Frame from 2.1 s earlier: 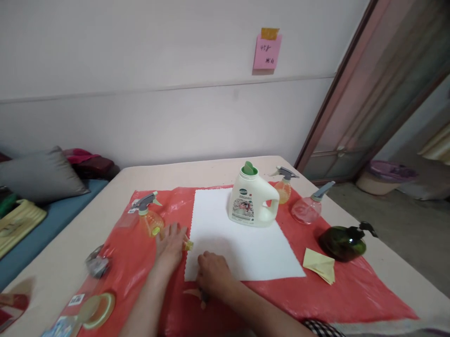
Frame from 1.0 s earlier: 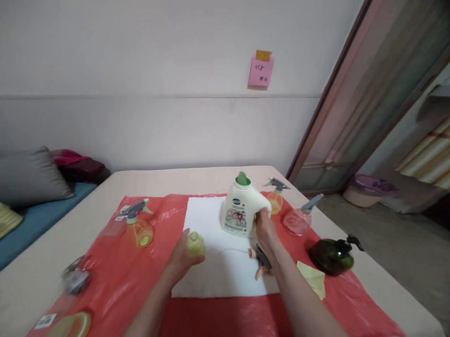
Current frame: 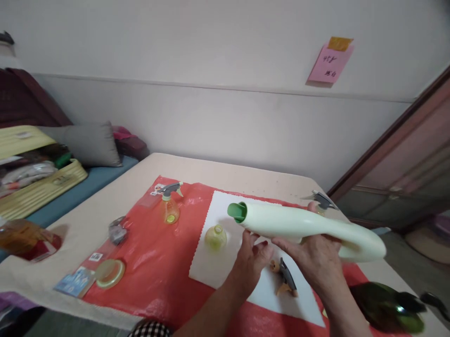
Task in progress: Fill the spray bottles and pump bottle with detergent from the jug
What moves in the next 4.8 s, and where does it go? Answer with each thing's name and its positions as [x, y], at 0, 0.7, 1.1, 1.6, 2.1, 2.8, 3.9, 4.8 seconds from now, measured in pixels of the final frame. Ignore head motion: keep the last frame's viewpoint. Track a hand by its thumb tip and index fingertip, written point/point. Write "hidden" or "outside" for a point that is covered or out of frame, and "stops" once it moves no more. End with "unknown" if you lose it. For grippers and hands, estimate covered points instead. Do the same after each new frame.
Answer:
pale green detergent jug: [306, 229] [313, 241] [315, 244] [313, 244] [313, 244] [314, 246] stops
left hand: [274, 245]/[264, 224] [255, 235]/[260, 234] [247, 231]/[258, 233] [243, 230]/[257, 233] [242, 230]/[258, 233] [240, 229]/[258, 234] stops
right hand: [277, 237]/[315, 203] [282, 241]/[292, 211] [285, 242]/[283, 214] [285, 242]/[276, 215] [286, 244]/[275, 215] [288, 246]/[273, 217] stops

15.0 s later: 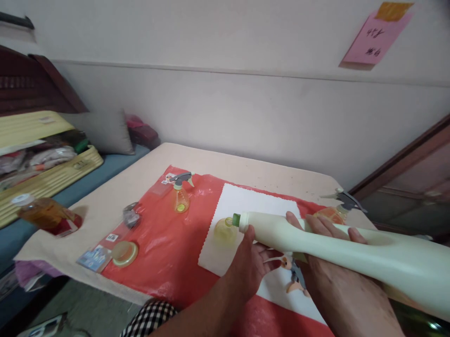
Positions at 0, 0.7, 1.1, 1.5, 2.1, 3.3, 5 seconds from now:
right hand: [312, 263]/[291, 218] [316, 261]/[291, 217] [316, 261]/[290, 218] [312, 261]/[290, 218] [311, 253]/[288, 217] [304, 251]/[288, 217] [311, 254]/[291, 218]

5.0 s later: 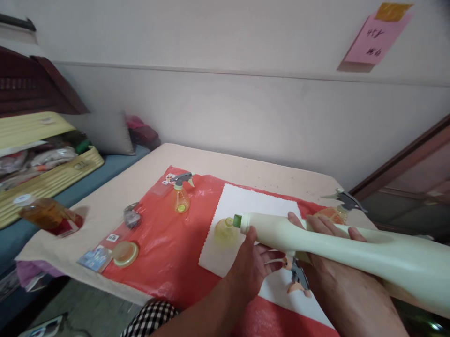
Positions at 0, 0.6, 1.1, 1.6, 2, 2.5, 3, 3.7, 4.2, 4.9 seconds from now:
pale green detergent jug: [337, 249] [334, 217] [306, 216] [308, 214] stops
round pale yellow spray bottle: [226, 231] [226, 231] [226, 231] [226, 231] [226, 231] [227, 230] [228, 226] [244, 237] [250, 240] [252, 242]
grey and peach spray trigger head: [299, 274] [299, 274] [299, 274] [299, 274] [297, 272] [289, 252] [299, 254] [295, 250] [295, 250] [305, 252]
left hand: [249, 224]/[274, 233] [262, 226]/[260, 226] [216, 198]/[218, 201] [234, 214]/[223, 205] [225, 245]/[221, 219] [231, 243]/[226, 221] [227, 237]/[224, 221] [234, 246]/[242, 222] [240, 252]/[248, 226] [242, 255]/[248, 225]
right hand: [312, 254]/[291, 218] [310, 227]/[356, 199] [303, 217]/[312, 208] [301, 236]/[304, 235] [280, 260]/[286, 257] [282, 248]/[279, 247] [290, 248]/[288, 252] [283, 252]/[276, 232] [281, 250]/[271, 225] [292, 250]/[284, 225]

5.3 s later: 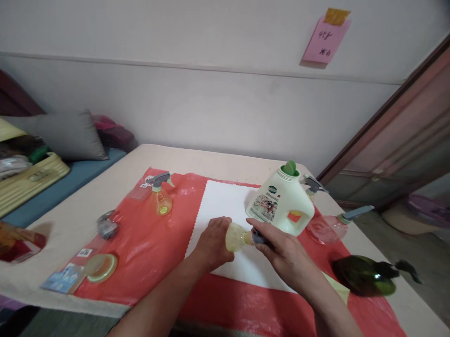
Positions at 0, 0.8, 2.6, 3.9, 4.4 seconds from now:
round pale yellow spray bottle: [236, 238] [235, 236] [248, 247] [245, 241] [245, 243]
grey and peach spray trigger head: [260, 239] [261, 234] [259, 218] [261, 209] [262, 212]
left hand: [227, 251]/[233, 223] [227, 249]/[231, 222] [251, 264]/[238, 230] [251, 255]/[242, 223] [252, 253]/[241, 223]
right hand: [259, 239]/[246, 220] [253, 233]/[253, 217] [253, 225]/[253, 215] stops

